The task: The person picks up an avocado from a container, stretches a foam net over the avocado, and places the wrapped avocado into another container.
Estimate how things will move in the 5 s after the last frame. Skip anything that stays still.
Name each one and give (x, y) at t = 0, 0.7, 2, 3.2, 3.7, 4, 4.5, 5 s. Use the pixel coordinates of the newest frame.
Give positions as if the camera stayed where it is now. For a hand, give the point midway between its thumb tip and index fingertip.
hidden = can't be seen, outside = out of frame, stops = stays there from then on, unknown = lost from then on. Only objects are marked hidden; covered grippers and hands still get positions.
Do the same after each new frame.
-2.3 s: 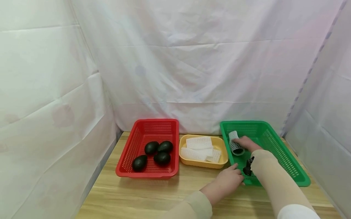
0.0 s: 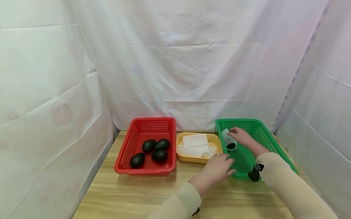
left hand: (236, 167) (209, 156) (165, 157) (146, 161) stops
right hand: (229, 133) (221, 138) (215, 148) (218, 159) stops

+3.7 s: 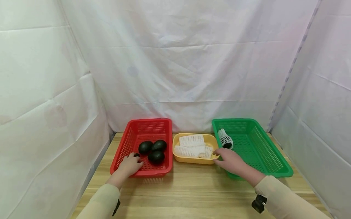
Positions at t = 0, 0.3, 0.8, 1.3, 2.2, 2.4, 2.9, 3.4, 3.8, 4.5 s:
dark avocado: (135, 158) (136, 158) (136, 159) (138, 159) (140, 154) (144, 154) (154, 154) (167, 153) (178, 158) (191, 161)
left hand: (141, 164) (141, 163) (140, 163) (140, 163) (143, 154) (146, 154) (155, 154) (165, 152) (176, 156) (187, 158)
right hand: (214, 159) (214, 159) (213, 159) (213, 159) (209, 157) (209, 157) (206, 158) (199, 160) stops

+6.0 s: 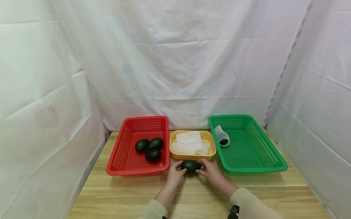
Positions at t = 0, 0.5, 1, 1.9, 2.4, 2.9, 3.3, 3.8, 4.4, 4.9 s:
dark avocado: (191, 166) (191, 166) (191, 168) (192, 174) (193, 176) (195, 179) (194, 178) (191, 168) (190, 164) (189, 165)
left hand: (185, 167) (185, 167) (184, 167) (185, 171) (184, 172) (183, 174) (186, 178) (185, 168) (183, 167) (182, 173)
right hand: (197, 169) (197, 169) (197, 169) (197, 172) (197, 175) (198, 178) (197, 180) (196, 171) (197, 168) (196, 162)

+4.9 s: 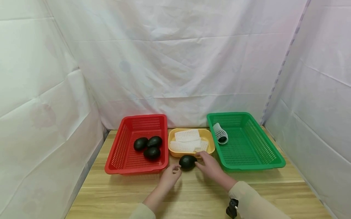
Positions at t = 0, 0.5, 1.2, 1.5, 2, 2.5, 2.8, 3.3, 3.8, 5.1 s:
dark avocado: (188, 162) (188, 162) (188, 162) (188, 162) (188, 162) (188, 162) (188, 162) (188, 162) (187, 162) (181, 157)
white foam net: (182, 147) (182, 147) (182, 147) (183, 147) (187, 152) (191, 157) (191, 164) (195, 159) (200, 158) (203, 155)
left hand: (181, 171) (184, 172) (177, 163) (175, 162) (179, 159) (181, 162) (186, 162) (186, 153) (184, 159) (177, 154)
right hand: (195, 160) (194, 156) (188, 157) (189, 151) (196, 147) (194, 153) (193, 164) (198, 161) (204, 158) (206, 155)

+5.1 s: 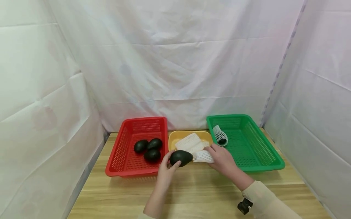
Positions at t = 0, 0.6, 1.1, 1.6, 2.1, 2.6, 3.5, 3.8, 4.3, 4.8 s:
dark avocado: (181, 158) (179, 161) (180, 162) (183, 162) (185, 163) (186, 163) (187, 165) (186, 165) (186, 164) (180, 158)
white foam net: (203, 156) (194, 159) (190, 161) (189, 162) (190, 162) (189, 163) (188, 164) (188, 164) (189, 163) (179, 153)
left hand: (177, 156) (176, 160) (177, 161) (174, 161) (175, 162) (179, 163) (181, 162) (179, 161) (184, 166) (174, 157)
right hand: (206, 157) (197, 160) (192, 161) (188, 163) (188, 163) (186, 164) (184, 165) (184, 165) (186, 165) (186, 168)

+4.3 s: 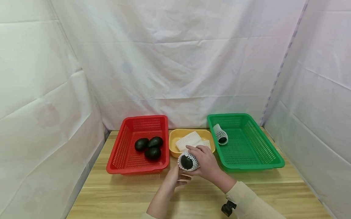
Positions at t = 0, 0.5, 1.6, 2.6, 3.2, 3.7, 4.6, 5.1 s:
dark avocado: (188, 162) (181, 156) (200, 154) (236, 126) (240, 132) (238, 135) (234, 137) (233, 136)
white foam net: (190, 161) (180, 151) (198, 149) (234, 123) (239, 129) (237, 133) (233, 134) (231, 133)
left hand: (185, 164) (175, 155) (192, 159) (234, 172) (236, 172) stops
right hand: (186, 163) (187, 166) (200, 156) (238, 123) (241, 132) (238, 136) (236, 134) (235, 133)

